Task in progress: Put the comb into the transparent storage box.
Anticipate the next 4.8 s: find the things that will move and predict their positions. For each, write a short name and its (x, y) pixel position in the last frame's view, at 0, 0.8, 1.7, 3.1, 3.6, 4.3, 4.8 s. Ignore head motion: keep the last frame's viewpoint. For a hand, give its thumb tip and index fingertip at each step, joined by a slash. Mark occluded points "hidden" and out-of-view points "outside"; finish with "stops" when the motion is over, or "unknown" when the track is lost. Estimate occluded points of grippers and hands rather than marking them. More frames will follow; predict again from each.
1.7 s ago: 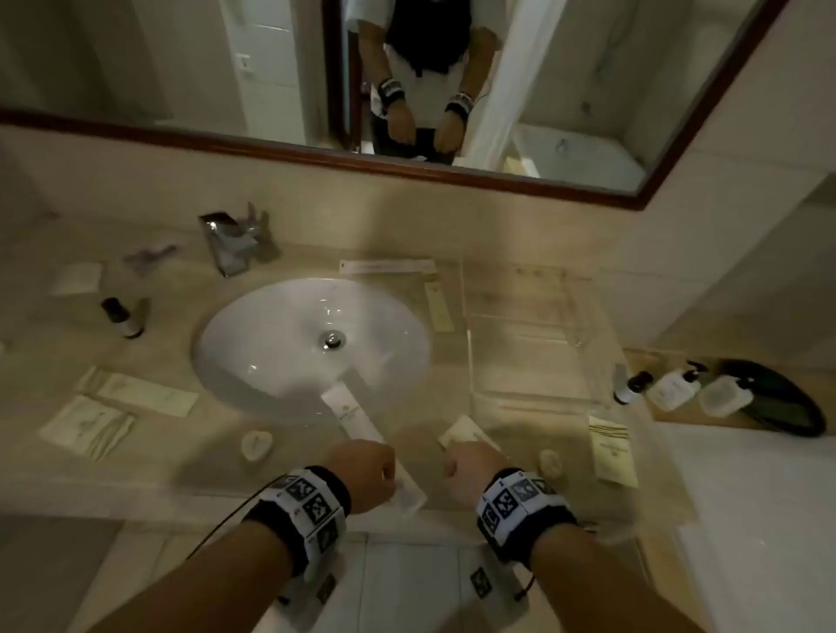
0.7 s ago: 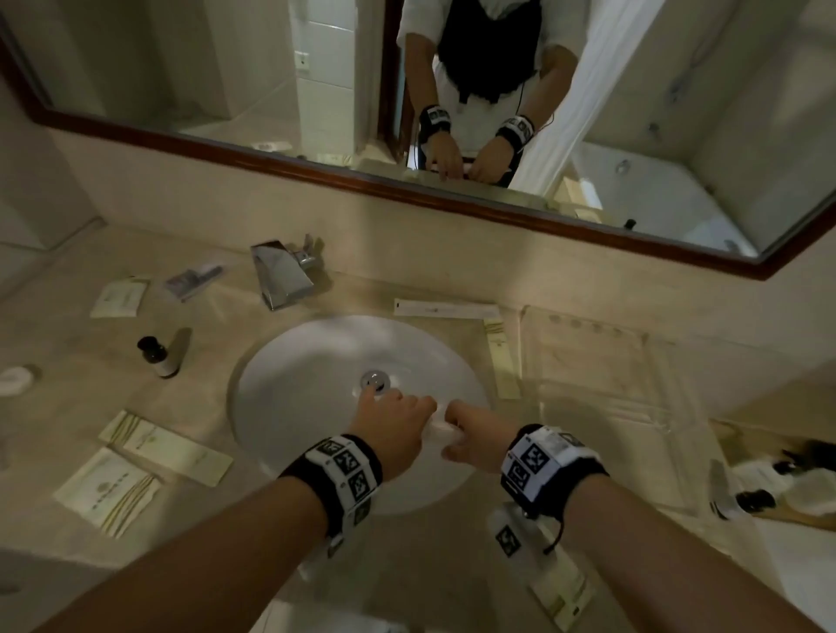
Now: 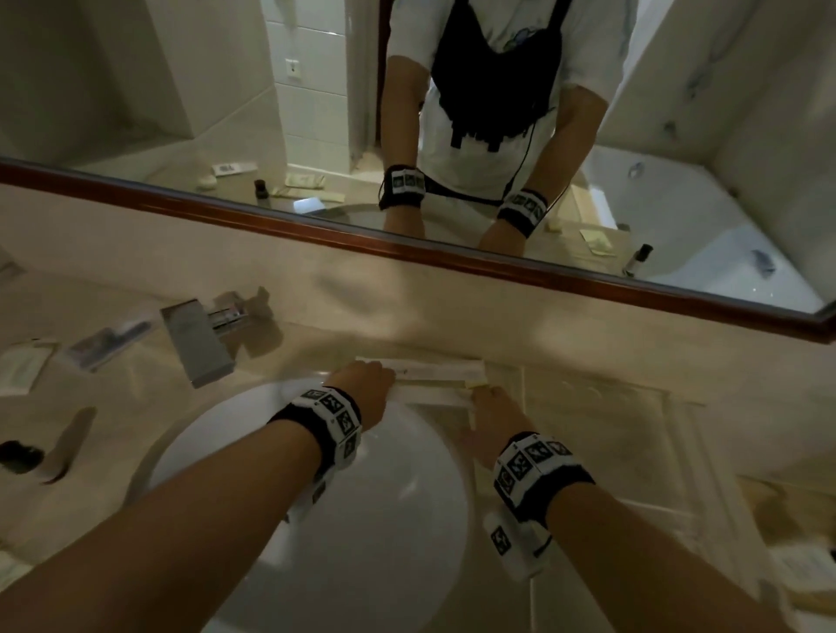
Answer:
long white comb packet: hidden hidden hidden outside (606, 609) (606, 609) (651, 548)
long white toiletry packet: (421, 371) (421, 376) (446, 417) (625, 514) (634, 525) (645, 539) (636, 520)
slim yellow striped packet: (475, 398) (459, 407) (490, 412) (612, 523) (592, 549) (595, 565) (601, 555)
left hand: (380, 393)/(386, 383) (393, 400)/(384, 393) (430, 471)/(428, 477) (594, 529)/(590, 505) (617, 579)/(617, 538) (601, 560)/(622, 529) (598, 575)/(602, 527)
right hand: (457, 425)/(473, 392) (463, 426)/(485, 404) (476, 463)/(472, 461) (707, 589)/(691, 585) (675, 609)/(652, 571) (657, 621)/(630, 566) (677, 593)/(653, 564)

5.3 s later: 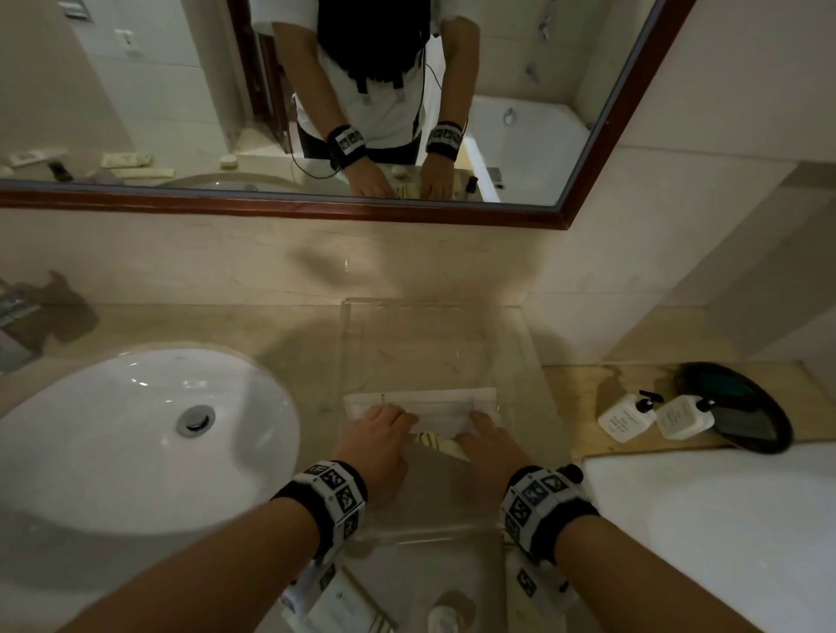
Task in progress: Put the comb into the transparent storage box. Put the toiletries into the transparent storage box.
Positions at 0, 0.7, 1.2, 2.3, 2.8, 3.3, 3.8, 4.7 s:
slim yellow striped packet: (443, 446) (441, 455) (433, 444) (434, 429) (435, 430) (434, 432) hidden hidden
left hand: (402, 454)/(415, 413) (404, 450)/(405, 419) (391, 416)/(394, 413) (396, 428)/(394, 425) (401, 454)/(408, 448) (409, 456)/(416, 434) (296, 468)/(307, 435) outside
right hand: (466, 458)/(453, 427) (467, 471)/(462, 433) (461, 470)/(444, 426) (464, 464)/(454, 434) (459, 456)/(450, 427) (453, 454)/(453, 449) (312, 463)/(318, 454) unknown

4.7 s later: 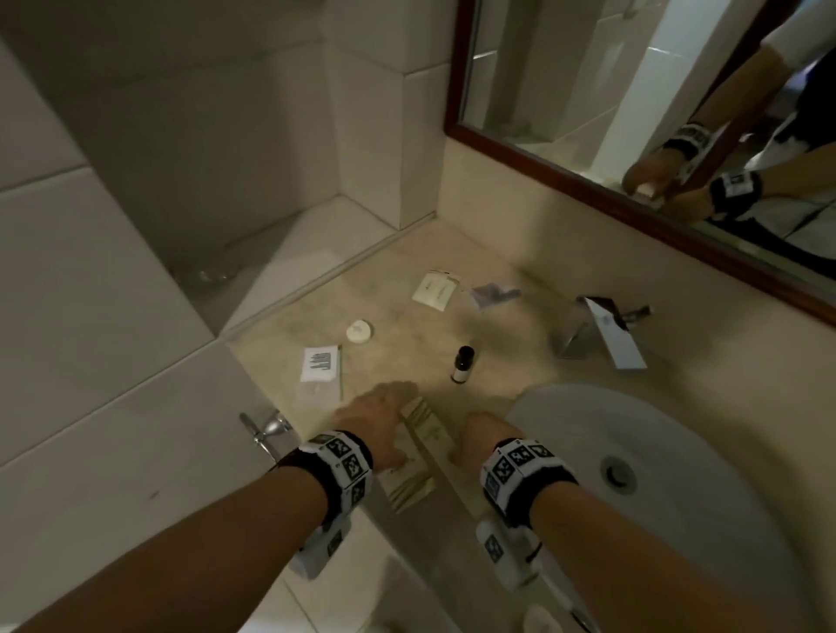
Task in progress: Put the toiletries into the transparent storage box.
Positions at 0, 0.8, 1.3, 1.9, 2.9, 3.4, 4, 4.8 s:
long yellow striped packet: (438, 444) (402, 407) (391, 385) (439, 349) outside outside outside hidden
wide cream striped packet: (402, 472) (319, 381) (320, 384) (404, 367) outside outside outside outside
small white printed packet: (320, 372) (330, 359) (336, 352) (395, 336) outside outside outside outside
left hand: (411, 453)/(402, 394) (328, 369)/(330, 349) (327, 381)/(339, 344) (424, 382)/(432, 361) outside outside outside outside

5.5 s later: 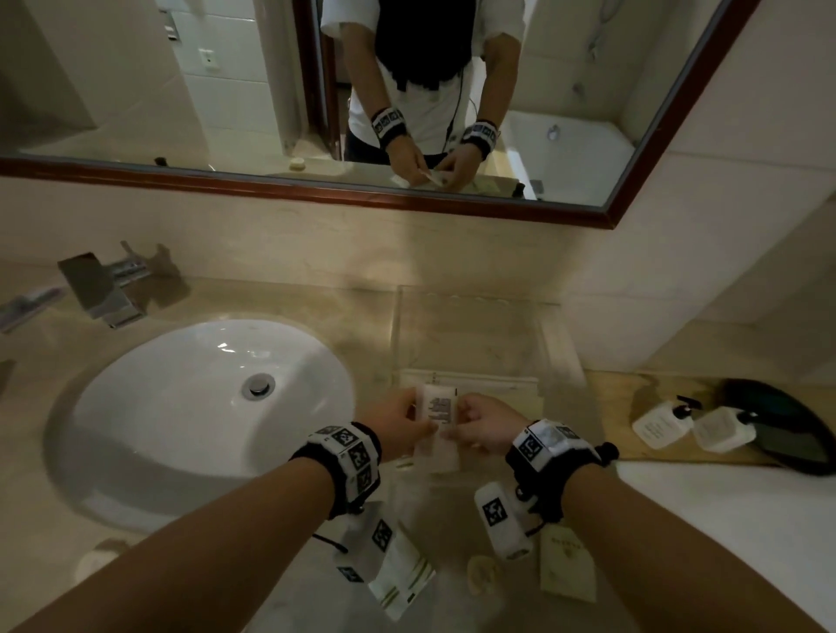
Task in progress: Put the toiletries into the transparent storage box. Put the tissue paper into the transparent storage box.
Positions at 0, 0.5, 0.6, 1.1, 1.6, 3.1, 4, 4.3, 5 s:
long yellow striped packet: hidden (470, 405) (470, 405) (500, 404) (496, 407) (469, 407) (486, 407) stops
wide cream striped packet: (408, 450) (411, 437) (412, 434) (415, 422) stops
small white printed packet: (438, 423) (497, 434) (499, 428) (506, 451) stops
cream striped tissue packet: (396, 574) (396, 574) (396, 574) (396, 574) (396, 574) (396, 574) (396, 574) (396, 574) (427, 531)
yellow striped tissue packet: (568, 563) (568, 563) (568, 563) (568, 563) (568, 563) (568, 563) (568, 563) (565, 557) (559, 546)
left hand: (436, 423)/(434, 407) (435, 457)/(443, 442) (451, 442)/(456, 427) (468, 424)/(472, 413) (474, 414)/(483, 407) (439, 453)/(450, 425) (478, 464)/(483, 425) (454, 490)/(462, 472) (422, 537)/(431, 505)
right hand: (438, 432)/(443, 423) (508, 422)/(508, 431) (508, 408)/(508, 420) (507, 439)/(509, 439) (508, 433)/(500, 403) (498, 406)/(496, 397) (506, 446)/(504, 450) (476, 483)/(473, 486) (558, 533)/(577, 525)

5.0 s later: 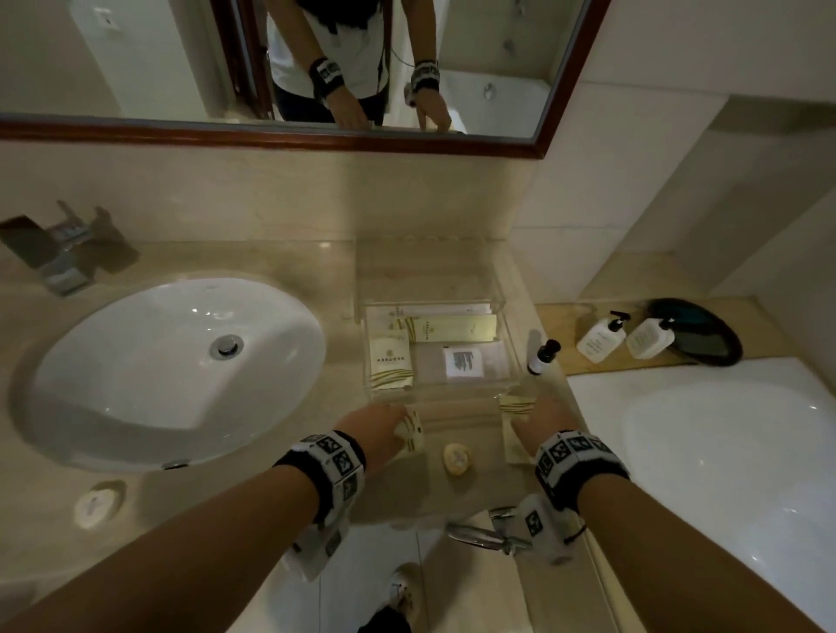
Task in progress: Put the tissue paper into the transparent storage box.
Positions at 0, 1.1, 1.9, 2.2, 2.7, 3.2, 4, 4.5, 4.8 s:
cream striped tissue packet: (406, 432) (377, 400) hidden hidden hidden hidden hidden hidden hidden
yellow striped tissue packet: (519, 427) (387, 392) (22, 389) outside outside outside outside outside outside
clear packet with dark item: hidden outside outside outside outside outside outside outside (26, 277)
left hand: (402, 435)/(407, 411) (370, 400)/(372, 383) (0, 392)/outside outside outside outside outside outside outside
right hand: (517, 417)/(532, 410) (366, 413)/(377, 412) (6, 412)/outside outside outside outside outside outside (30, 285)/(24, 262)

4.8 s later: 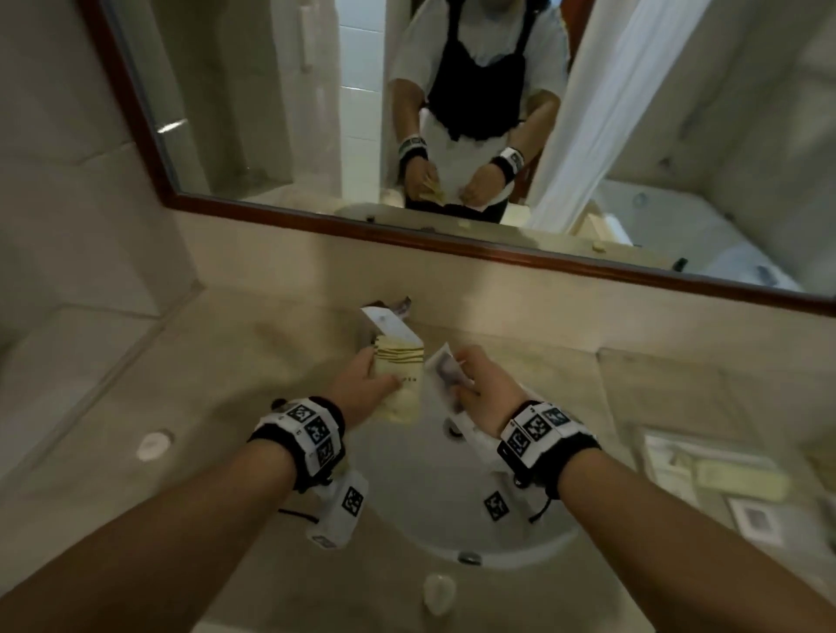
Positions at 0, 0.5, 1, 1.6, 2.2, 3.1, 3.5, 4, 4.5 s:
yellow striped tissue packet: (397, 380) (639, 505) (697, 494) (681, 468) (683, 466) (702, 490) (688, 491) (698, 498) (700, 507)
clear packet with dark item: (448, 375) (723, 530) (783, 522) (759, 464) (722, 492) hidden hidden hidden hidden
left hand: (400, 375)/(397, 354) (650, 503)/(632, 472) (715, 503)/(690, 474) (688, 460)/(668, 447) (693, 459)/(670, 441) (697, 475)/(682, 470) (694, 519)/(676, 479) (695, 529)/(689, 475) (722, 536)/(702, 487)
right hand: (460, 385)/(451, 363) (752, 554)/(732, 534) (793, 533)/(788, 508) (766, 471)/(787, 473) (749, 500)/(723, 473) (709, 489)/(690, 483) (691, 494)/(682, 487) (705, 491)/(720, 504) (702, 502)/(709, 511)

